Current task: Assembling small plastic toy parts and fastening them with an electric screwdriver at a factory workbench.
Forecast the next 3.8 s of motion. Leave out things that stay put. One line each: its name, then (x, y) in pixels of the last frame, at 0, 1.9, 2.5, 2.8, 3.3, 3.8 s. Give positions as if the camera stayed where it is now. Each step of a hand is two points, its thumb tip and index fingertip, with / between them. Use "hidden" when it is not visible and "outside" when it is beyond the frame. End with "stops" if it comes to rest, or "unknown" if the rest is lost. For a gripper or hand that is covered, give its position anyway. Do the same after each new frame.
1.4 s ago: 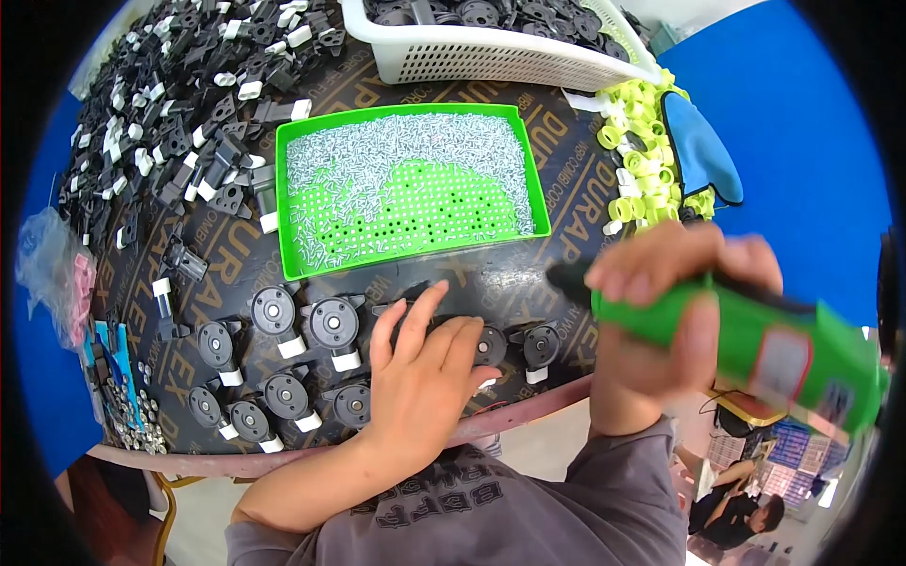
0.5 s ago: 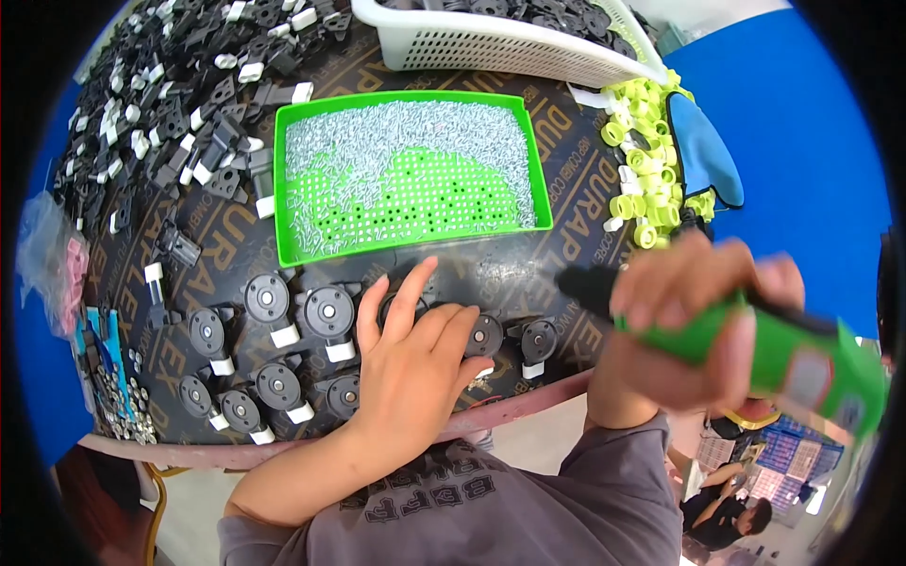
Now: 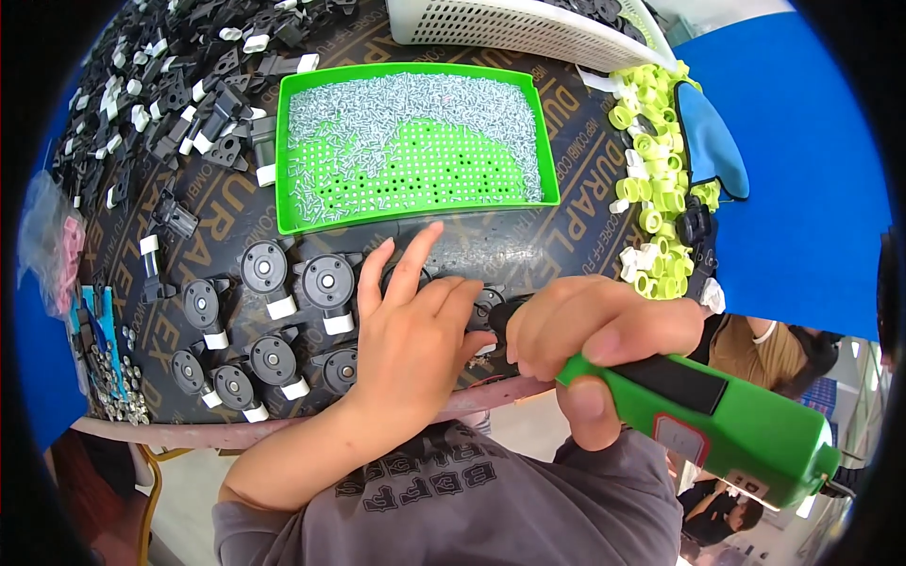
green electric screwdriver: (687, 413) (688, 439) (753, 316) (691, 189) (710, 237) (672, 389)
black disc assembly with white tip: (405, 283) (405, 283) (407, 289) (408, 291) (431, 289) (438, 291)
left hand: (473, 333)/(471, 285) (477, 332)/(475, 281) (483, 336)/(474, 278) (407, 329)/(399, 259) (426, 322)/(419, 265) (433, 321)/(427, 266)
right hand: (547, 406)/(599, 345) (568, 420)/(628, 379) (704, 284)/(720, 226) (593, 143)/(619, 109) (653, 191)/(675, 142) (533, 381)/(589, 299)

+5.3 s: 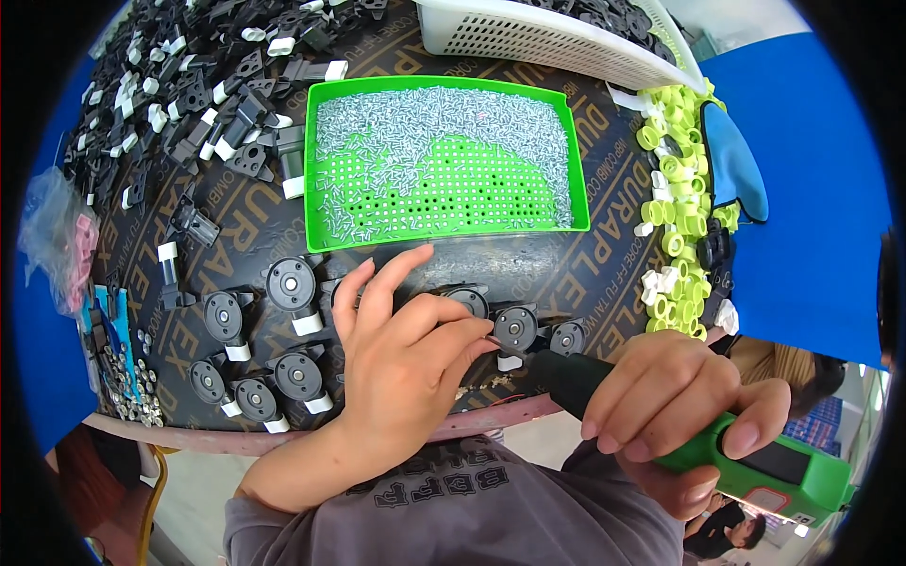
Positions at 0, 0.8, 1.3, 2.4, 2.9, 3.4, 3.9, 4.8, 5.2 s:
green electric screwdriver: (722, 450) (676, 430) (728, 359) (699, 455) (684, 413) (717, 254) (719, 249) (672, 456) (692, 440)
left hand: (475, 343)/(477, 329) (463, 342)/(450, 288) (473, 346)/(455, 286) (464, 340)/(452, 286) (463, 335)/(453, 285) (467, 340)/(450, 280) (460, 339)/(456, 280) (465, 336)/(461, 279) (471, 341)/(476, 307)
right hand: (676, 503)/(740, 434) (561, 425)/(619, 364) (676, 328)/(727, 242) (629, 479)/(693, 390) (521, 417)/(571, 340) (664, 195)/(691, 158) (658, 186)/(687, 151) (553, 441)/(614, 386) (626, 464)/(684, 388)

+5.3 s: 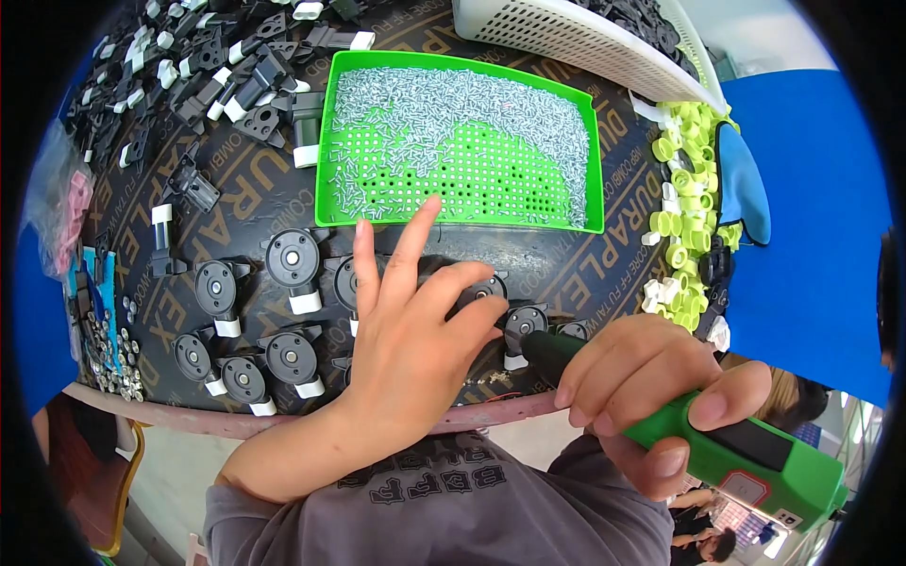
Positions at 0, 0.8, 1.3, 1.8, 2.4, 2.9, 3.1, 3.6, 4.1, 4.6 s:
green electric screwdriver: (715, 450) (715, 461) (704, 470) (763, 261) (752, 252) (753, 442) (738, 446) (738, 420) (789, 377) (735, 210)
left hand: (478, 335)/(489, 310) (484, 336)/(489, 290) (482, 328)/(484, 270) (492, 339)/(496, 255) (492, 347)/(509, 310) (560, 384)/(573, 320) (559, 361)/(575, 319) (558, 358)/(574, 317) (559, 354)/(565, 302) (551, 357)/(553, 306)
right hand: (653, 477)/(713, 402) (647, 497)/(723, 430) (550, 453)/(611, 393) (741, 210)/(755, 168) (710, 197)/(729, 163) (706, 438)/(760, 373) (679, 425)/(738, 369) (672, 409)/(690, 375) (786, 352)/(795, 285) (672, 160)/(687, 137)

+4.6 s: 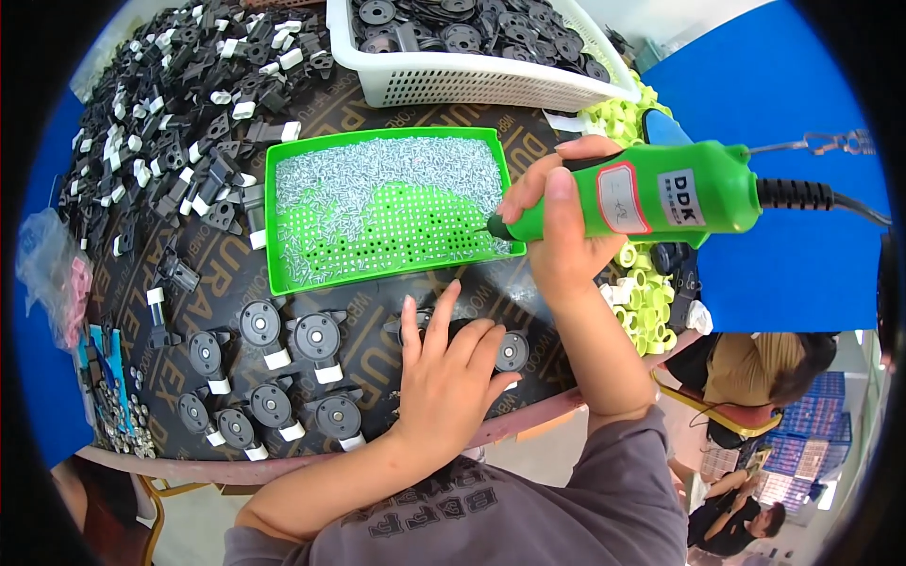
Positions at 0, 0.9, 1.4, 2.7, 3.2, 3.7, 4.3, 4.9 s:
green electric screwdriver: (630, 195) (670, 419) (658, 403) (627, 219) (689, 432) (669, 433) (704, 402) (618, 208)
black disc assembly with white tip: (316, 337) (316, 337) (316, 337) (316, 337) (316, 337) (316, 337) (316, 337) (341, 339)
right hand: (549, 171)/(565, 144) (593, 419)/(639, 359) (564, 400)/(608, 347) (549, 194)/(572, 161) (619, 440)/(664, 362) (615, 434)/(647, 373) (685, 431)/(698, 323) (514, 173)/(551, 145)

